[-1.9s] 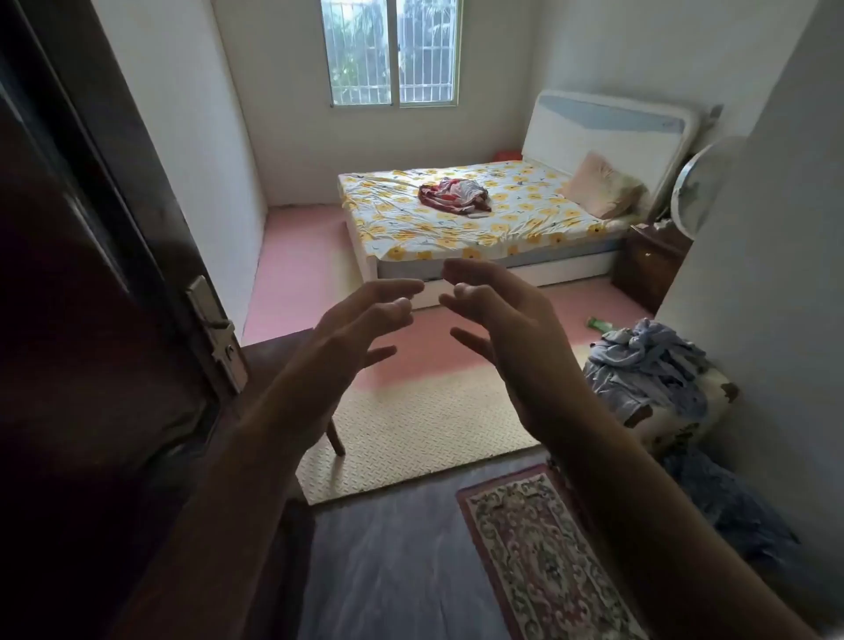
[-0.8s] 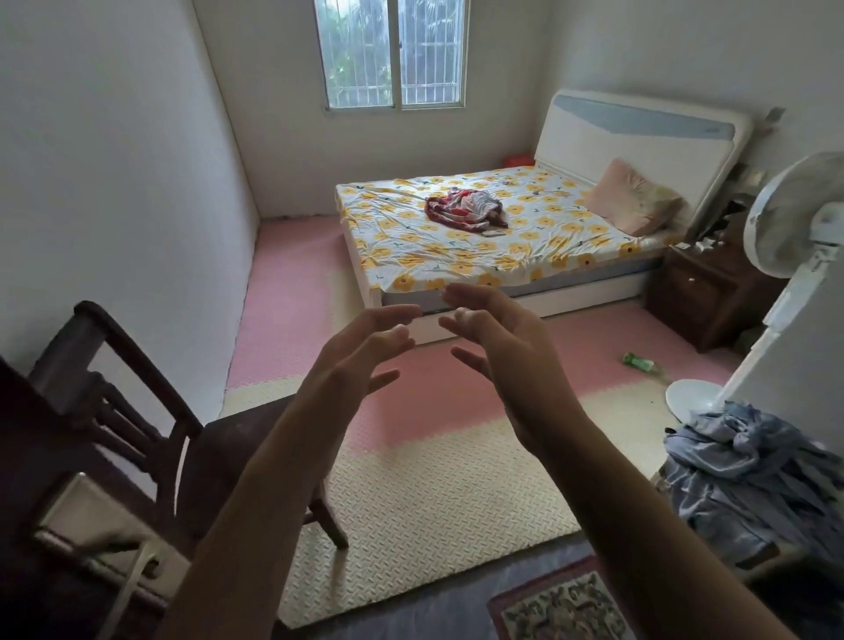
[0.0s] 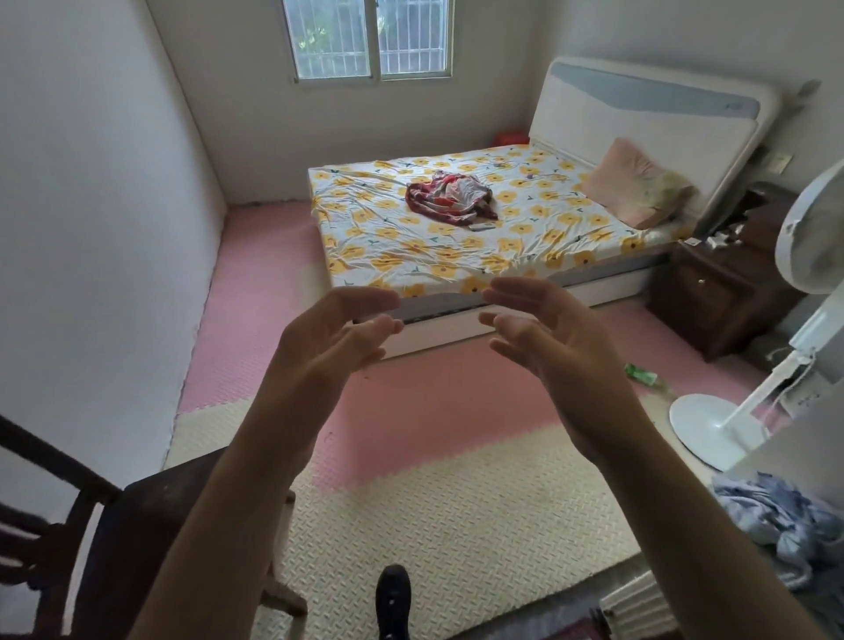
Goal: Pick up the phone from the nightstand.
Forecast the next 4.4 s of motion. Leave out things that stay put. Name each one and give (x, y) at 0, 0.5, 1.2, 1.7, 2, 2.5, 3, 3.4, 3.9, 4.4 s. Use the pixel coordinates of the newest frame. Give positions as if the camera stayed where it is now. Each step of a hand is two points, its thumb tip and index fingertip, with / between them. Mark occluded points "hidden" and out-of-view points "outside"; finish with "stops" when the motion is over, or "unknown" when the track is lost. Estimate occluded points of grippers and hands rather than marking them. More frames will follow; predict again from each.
left hand: (387, 322)/(405, 301) (381, 172)/(395, 169) (556, 139)/(568, 132) (623, 111)/(632, 110) (627, 96)/(635, 97) (650, 80)/(659, 78) (711, 77)/(720, 75) (748, 78)/(755, 77) (784, 81)/(792, 81) (826, 105)/(830, 107)
right hand: (501, 321)/(490, 286) (477, 193)/(473, 172) (605, 142)/(611, 126) (667, 111)/(666, 103) (657, 97)/(655, 92) (673, 77)/(671, 75) (739, 76)/(738, 72) (769, 79)/(767, 76) (806, 88)/(808, 85) outside

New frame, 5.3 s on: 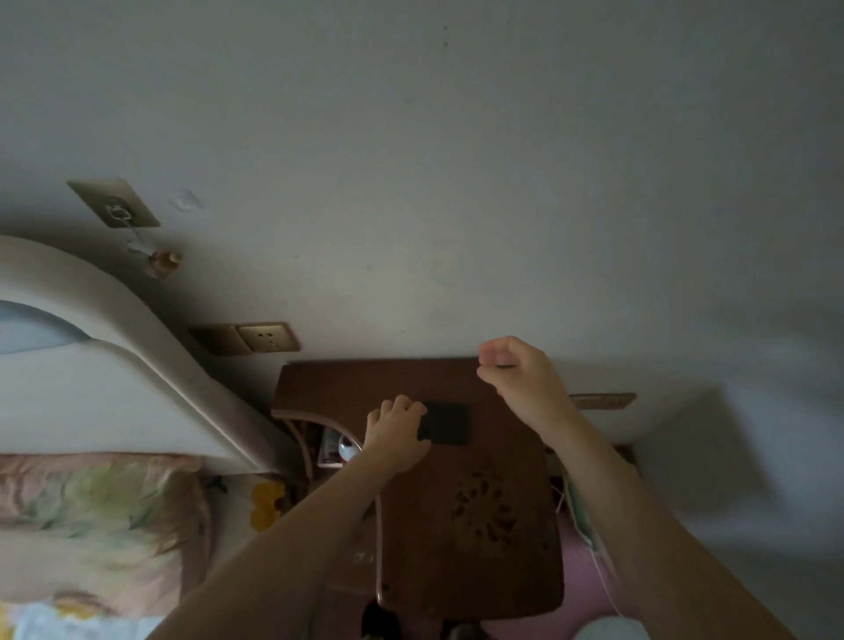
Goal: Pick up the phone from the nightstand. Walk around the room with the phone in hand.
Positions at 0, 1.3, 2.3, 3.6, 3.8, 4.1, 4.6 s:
black smartphone: (435, 424) (435, 424) (422, 415) outside outside hidden hidden
left hand: (426, 439)/(425, 410) (438, 450)/(433, 401) (413, 458)/(416, 388) outside unknown
right hand: (481, 367)/(477, 350) (517, 408)/(507, 402) (423, 456)/(419, 381) outside unknown

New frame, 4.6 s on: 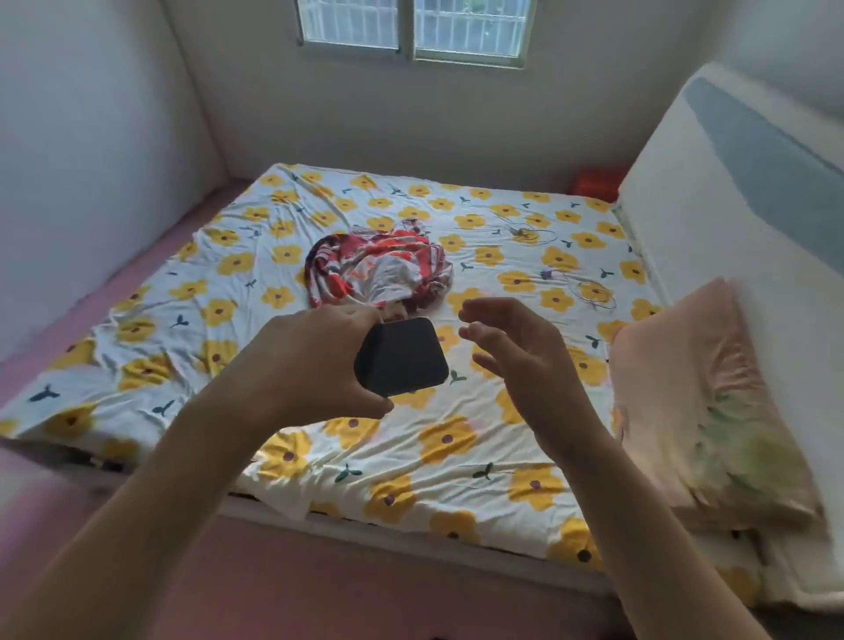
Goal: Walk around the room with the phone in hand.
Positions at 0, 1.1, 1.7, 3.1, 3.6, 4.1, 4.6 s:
black smartphone: (393, 358) outside outside outside outside outside outside
left hand: (390, 410)/(380, 343) outside outside outside outside outside outside
right hand: (470, 322)/(460, 306) outside outside outside outside outside outside

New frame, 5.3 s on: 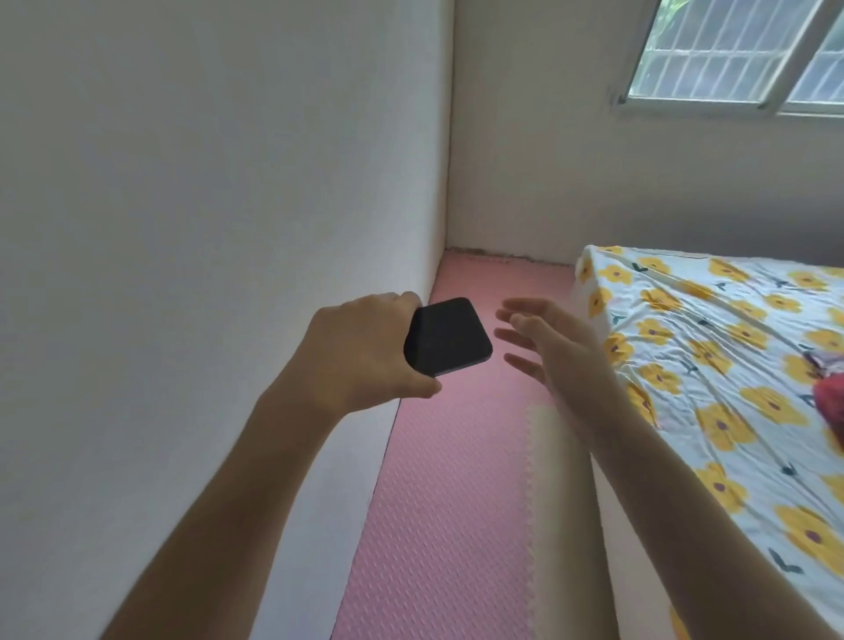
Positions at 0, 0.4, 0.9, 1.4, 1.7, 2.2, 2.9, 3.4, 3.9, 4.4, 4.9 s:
black smartphone: (440, 338) (491, 260) (565, 148) (554, 105) (558, 82) (577, 81) (617, 63) (642, 50) (688, 55) (768, 52) (837, 58)
left hand: (437, 381)/(417, 329) (487, 294)/(480, 255) (561, 170)/(558, 144) (552, 122)/(549, 103) (555, 96)/(553, 80) (575, 91)/(573, 80) (614, 71)/(613, 62) (634, 57)/(639, 49) (678, 61)/(687, 53) (755, 58)/(767, 51) (823, 64)/(833, 57)
right hand: (516, 316)/(502, 304) (560, 256)/(549, 251) (616, 141)/(605, 137) (589, 103)/(580, 99) (589, 81)/(580, 78) (607, 80)/(601, 77) (642, 70)/(637, 68) (661, 53)/(657, 53) (710, 59)/(706, 57) (802, 53)/(799, 49) outside

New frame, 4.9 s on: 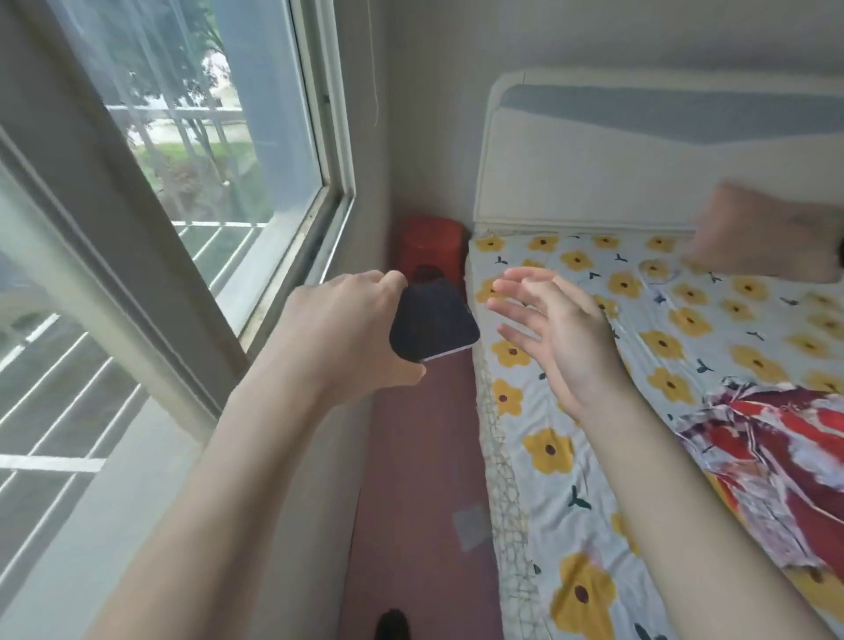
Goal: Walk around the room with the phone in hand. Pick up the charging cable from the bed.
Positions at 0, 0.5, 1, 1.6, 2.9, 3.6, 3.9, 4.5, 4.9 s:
black smartphone: (427, 321) (476, 222) (508, 154) (507, 123) (575, 105) (611, 139) (616, 176) (584, 257) (609, 268)
left hand: (419, 362)/(393, 316) (467, 247)/(454, 214) (500, 172)/(492, 147) (499, 138)/(494, 119) (562, 111)/(572, 104) (598, 141)/(616, 135) (602, 180)/(618, 170) (574, 257)/(583, 251) (600, 272)/(612, 264)
right hand: (528, 284)/(505, 275) (538, 196)/(523, 188) (559, 141)/(549, 136) (541, 118)/(534, 115) (619, 98)/(618, 95) (646, 143)/(645, 141) (638, 179)/(638, 176) (611, 256)/(620, 255) (622, 274)/(633, 272)

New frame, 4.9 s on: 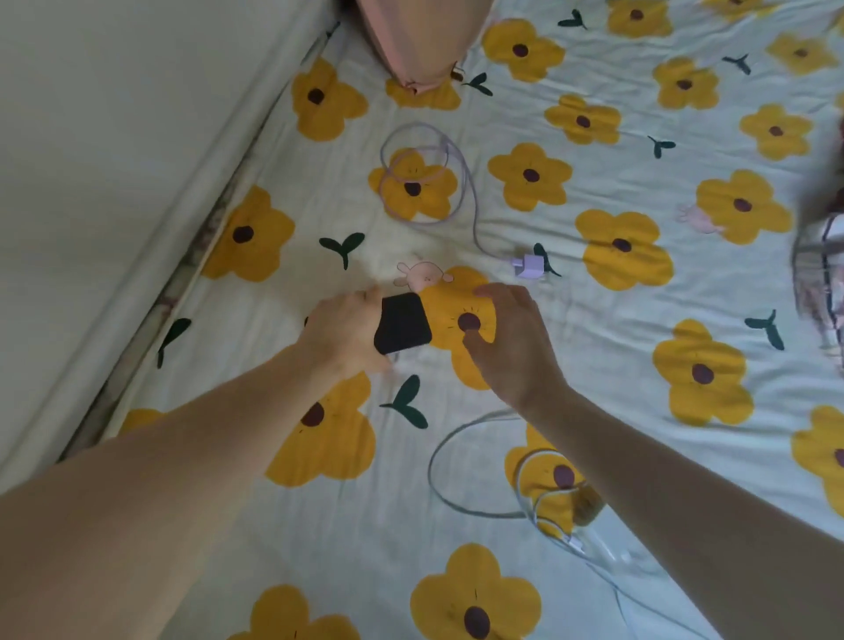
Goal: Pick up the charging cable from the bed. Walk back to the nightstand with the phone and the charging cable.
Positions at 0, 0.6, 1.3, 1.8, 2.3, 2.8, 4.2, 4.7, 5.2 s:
black smartphone: (389, 325) (391, 331) (393, 330) (395, 478) hidden hidden hidden hidden hidden
purple charging cable with plug: (430, 181) (423, 172) (410, 258) (499, 337) hidden hidden hidden hidden hidden
left hand: (392, 364)/(375, 304) (395, 359)/(381, 304) (392, 363)/(380, 310) (365, 519)/(367, 462) unknown
right hand: (473, 334)/(473, 294) (405, 171)/(465, 186) (459, 245)/(460, 237) (572, 332)/(558, 331) unknown

